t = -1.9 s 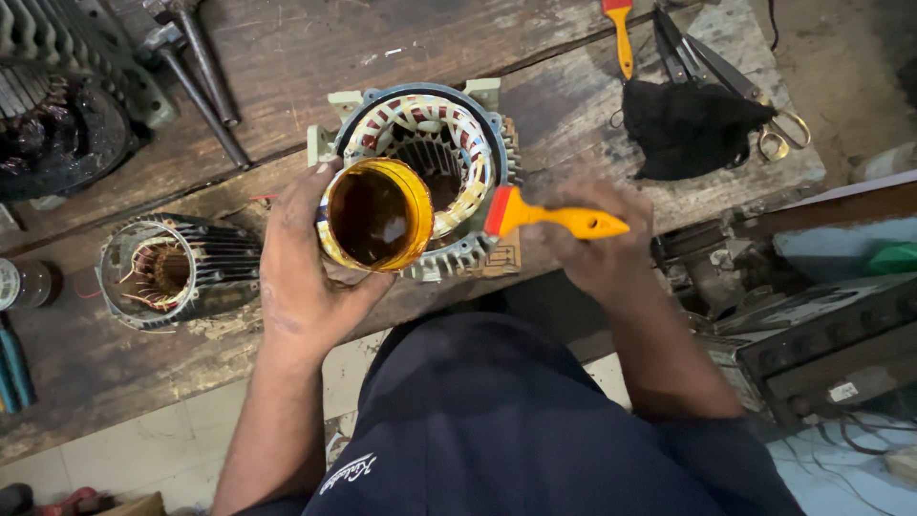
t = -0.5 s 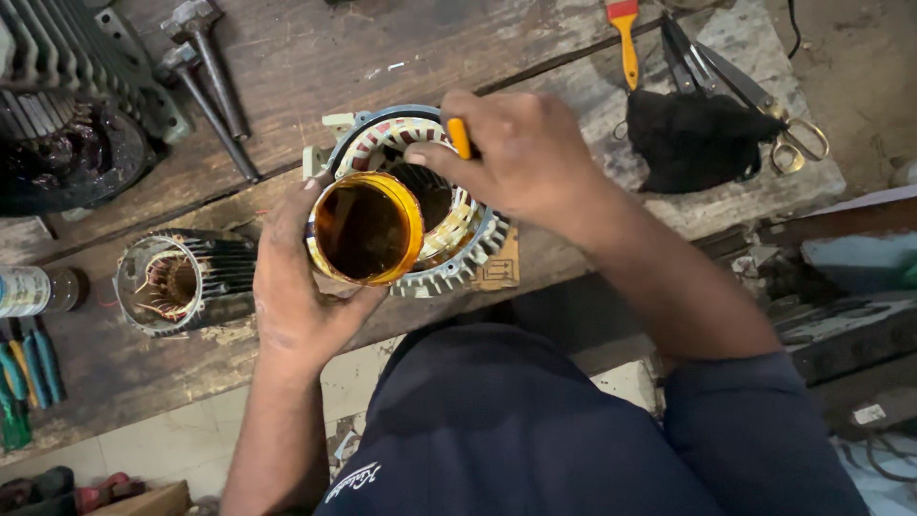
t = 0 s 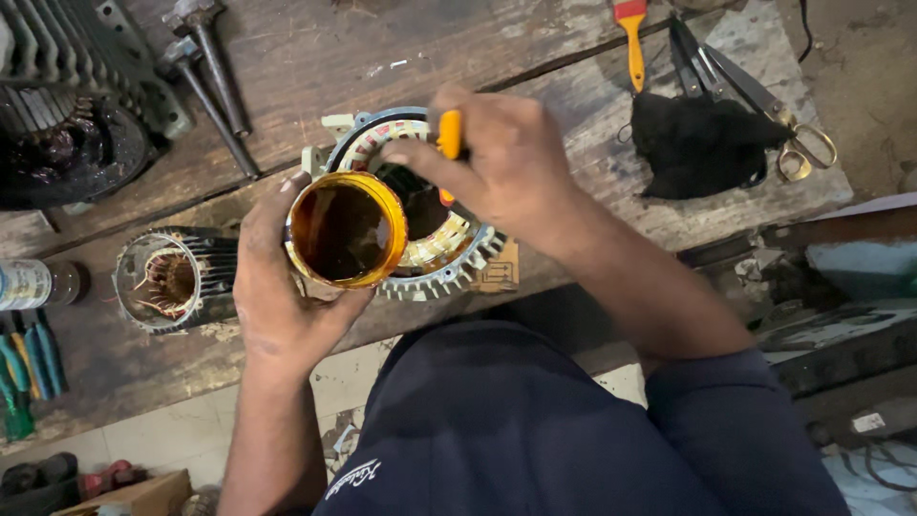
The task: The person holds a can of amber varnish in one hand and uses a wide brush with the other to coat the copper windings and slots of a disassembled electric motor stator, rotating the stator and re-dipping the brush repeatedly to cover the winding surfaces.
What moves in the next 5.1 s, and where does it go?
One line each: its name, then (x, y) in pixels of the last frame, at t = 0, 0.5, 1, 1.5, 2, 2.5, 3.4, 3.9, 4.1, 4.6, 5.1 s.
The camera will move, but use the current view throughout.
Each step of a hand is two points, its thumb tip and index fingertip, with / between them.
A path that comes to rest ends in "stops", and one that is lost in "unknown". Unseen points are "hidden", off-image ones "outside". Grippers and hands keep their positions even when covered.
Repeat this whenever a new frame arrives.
open can of amber varnish: (345, 231) (343, 224) (343, 215) (286, 194) (248, 156) (227, 125) (227, 107) (223, 98) (218, 101) (200, 106) (202, 119)
wide paintbrush with orange handle, red band and dark bristles: (450, 151) (536, 164) (589, 151) (501, 184) (566, 179) (242, 120) (385, 94) (496, 89) (531, 108) (531, 66) (361, 99)
left hand: (371, 266)/(288, 189) (367, 263)/(288, 183) (366, 255)/(281, 172) (320, 243)/(220, 150) (270, 213)/(187, 103) (256, 179)/(171, 63) (253, 165)/(177, 48) (253, 158)/(161, 41) (249, 158)/(152, 50) (242, 166)/(127, 60) (245, 169)/(138, 77)
right hand: (399, 158)/(446, 139) (578, 122)/(571, 139) (606, 122)/(616, 129) (506, 152)/(522, 160) (642, 126)/(637, 147) (235, 121)/(244, 91) (388, 54)/(422, 59) (526, 38)/(553, 53) (560, 59)/(587, 79) (550, 29)/(569, 33) (361, 102)/(366, 78)

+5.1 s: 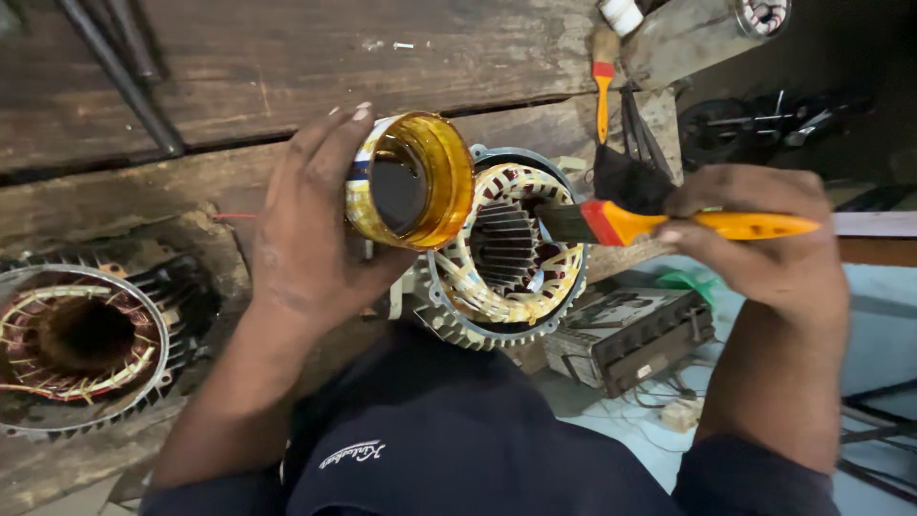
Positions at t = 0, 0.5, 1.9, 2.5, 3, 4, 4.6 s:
open can of amber varnish: (410, 182) (401, 189) (383, 203) (461, 207) (627, 224) (655, 224) (676, 216)
wide paintbrush with orange handle, red band and dark bristles: (659, 225) (578, 226) (563, 235) (766, 215) (708, 165) (730, 234) (758, 200)
left hand: (417, 240)/(361, 118) (402, 248)/(346, 133) (395, 257)/(325, 139) (454, 264)/(419, 150) (607, 264)/(635, 174) (629, 259)/(684, 188) (640, 260)/(702, 179)
right hand: (664, 230)/(682, 214) (579, 250)/(597, 230) (554, 247)/(578, 233) (805, 214)/(812, 210) (731, 157)/(725, 154) (732, 236)/(734, 224) (755, 188)/(766, 174)

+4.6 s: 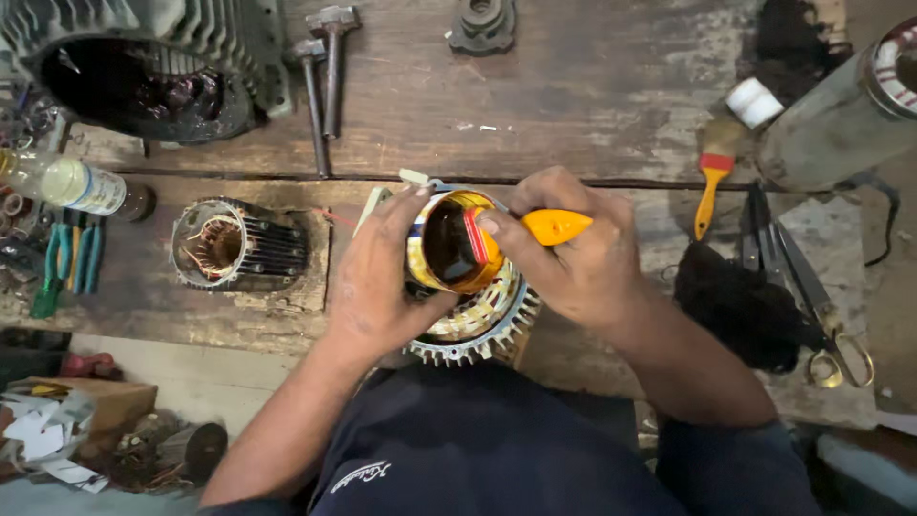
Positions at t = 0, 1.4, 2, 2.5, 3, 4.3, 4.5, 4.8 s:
open can of amber varnish: (456, 242) (425, 238) (426, 243) (421, 244) (419, 242) (408, 229) (406, 234) (407, 242)
wide paintbrush with orange handle, red band and dark bristles: (512, 235) (647, 237) (625, 296) (618, 296) (584, 245) (585, 219) (589, 243) (586, 251)
left hand: (449, 289)/(421, 192) (431, 283)/(394, 193) (427, 287)/(392, 197) (428, 282)/(390, 197) (427, 281)/(386, 194) (429, 266)/(375, 178) (429, 271)/(376, 184) (430, 278)/(376, 191)
right hand: (493, 216)/(523, 209) (709, 206)/(704, 216) (641, 296)/(657, 280) (620, 297)/(637, 282) (568, 244)/(594, 235) (584, 216)/(600, 208) (567, 246)/(592, 231) (562, 253)/(584, 237)

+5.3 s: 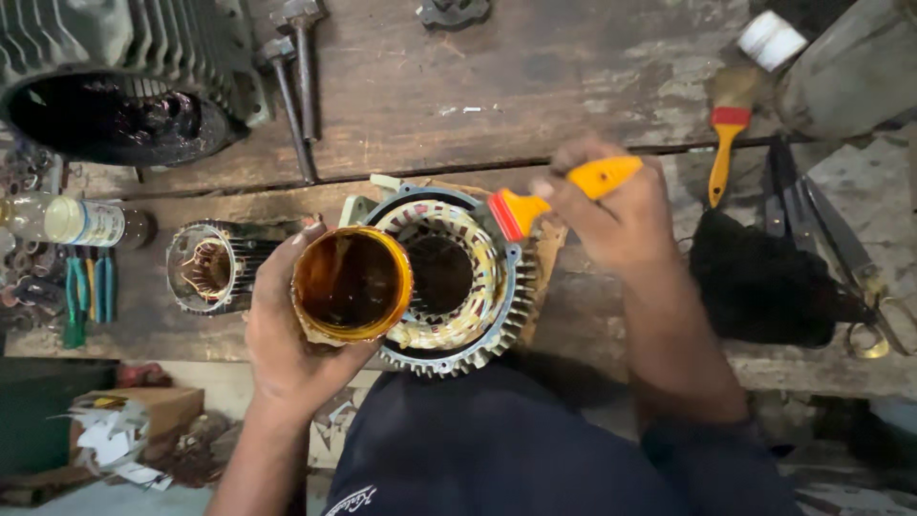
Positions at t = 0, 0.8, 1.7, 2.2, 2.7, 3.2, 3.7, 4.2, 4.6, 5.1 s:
open can of amber varnish: (352, 285) (273, 279) (198, 229) (180, 231) (182, 236) (227, 231) (248, 223) (251, 243) (247, 241) (247, 238)
wide paintbrush with orange handle, red band and dark bristles: (549, 199) (551, 159) (196, 245) (280, 259) (196, 300) (403, 309) (443, 305) (409, 293) (401, 295) (387, 253)
left hand: (383, 321)/(298, 240) (305, 311)/(208, 239) (224, 274)/(147, 183) (211, 271)/(130, 187) (208, 279)/(139, 192) (248, 275)/(181, 187) (286, 265)/(219, 196) (296, 281)/(210, 217) (288, 279)/(207, 216) (281, 277)/(210, 209)
right hand: (544, 187)/(559, 184) (554, 129)/(562, 110) (194, 256)/(196, 235) (275, 259)/(292, 248) (199, 346)/(183, 319) (405, 344)/(427, 312) (465, 323)/(475, 305) (421, 313)/(420, 290) (403, 309)/(402, 293) (383, 261)/(375, 250)

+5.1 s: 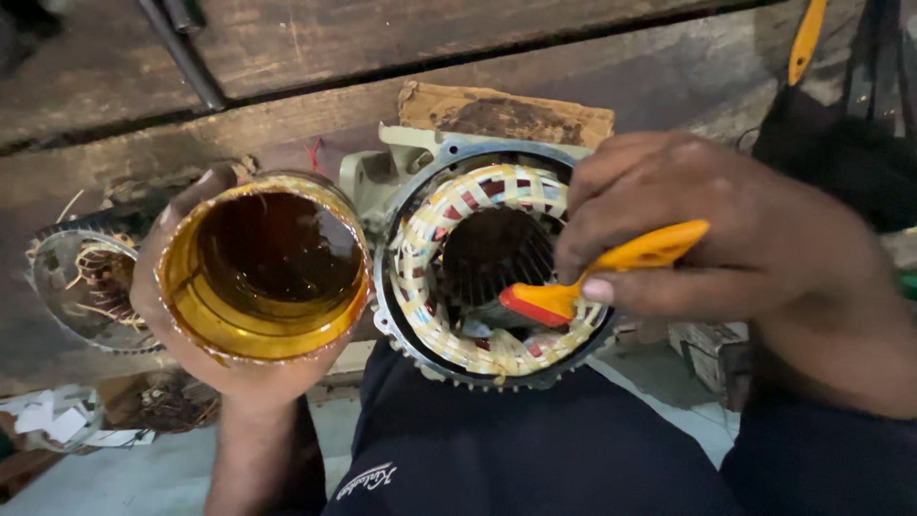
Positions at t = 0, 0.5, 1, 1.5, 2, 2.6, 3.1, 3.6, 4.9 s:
open can of amber varnish: (265, 269) (254, 256) (238, 259) (259, 277) (225, 305) (243, 299) (269, 293) (244, 240) (208, 228)
wide paintbrush with orange handle, red band and dark bristles: (587, 282) (558, 282) (517, 305) (606, 405) (331, 357) (543, 401) (599, 367) (663, 419) (509, 329)
left hand: (350, 317)/(169, 235) (331, 320)/(168, 210) (308, 313)/(150, 186) (305, 318)/(153, 201) (272, 332)/(109, 245) (284, 326)/(131, 246) (295, 315)/(171, 236) (299, 261)/(142, 165) (285, 265)/(119, 159)
right hand: (588, 301)/(552, 275) (574, 307)/(539, 266) (523, 324)/(510, 300) outside/(676, 498) (347, 392)/(347, 357) (610, 491)/(645, 453) (671, 453)/(694, 416) (686, 475)/(731, 463) (504, 363)/(522, 330)

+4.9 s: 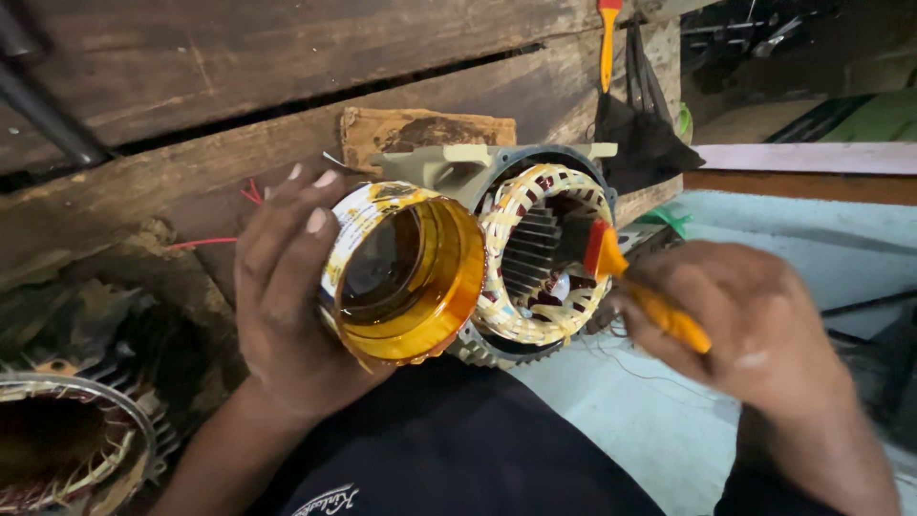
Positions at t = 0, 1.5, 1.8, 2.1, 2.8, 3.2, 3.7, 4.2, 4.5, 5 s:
open can of amber varnish: (403, 275) (586, 337) (670, 332) (679, 325) (699, 305) (683, 305) (626, 362) (564, 399) (545, 420) (554, 443)
wide paintbrush with orange handle, red band and dark bristles: (628, 284) (889, 332) (780, 333) (796, 271) (843, 200) (796, 177) (740, 187) (671, 250) (658, 248) (652, 236)
left hand: (454, 294)/(327, 220) (541, 358)/(579, 330) (611, 349)/(700, 328) (621, 343)/(716, 330) (641, 328)/(742, 306) (628, 331)/(713, 309) (587, 365)/(638, 412) (550, 394)/(543, 446) (536, 413)/(515, 469) (535, 441)/(528, 491)
right hand: (628, 311)/(649, 278) outside (772, 344)/(802, 326) (830, 268)/(846, 239) (906, 201)/(908, 166) (840, 190)/(842, 169) (778, 192)/(779, 171) (688, 264)/(679, 246) (687, 261)/(684, 250) (675, 254)/(675, 240)

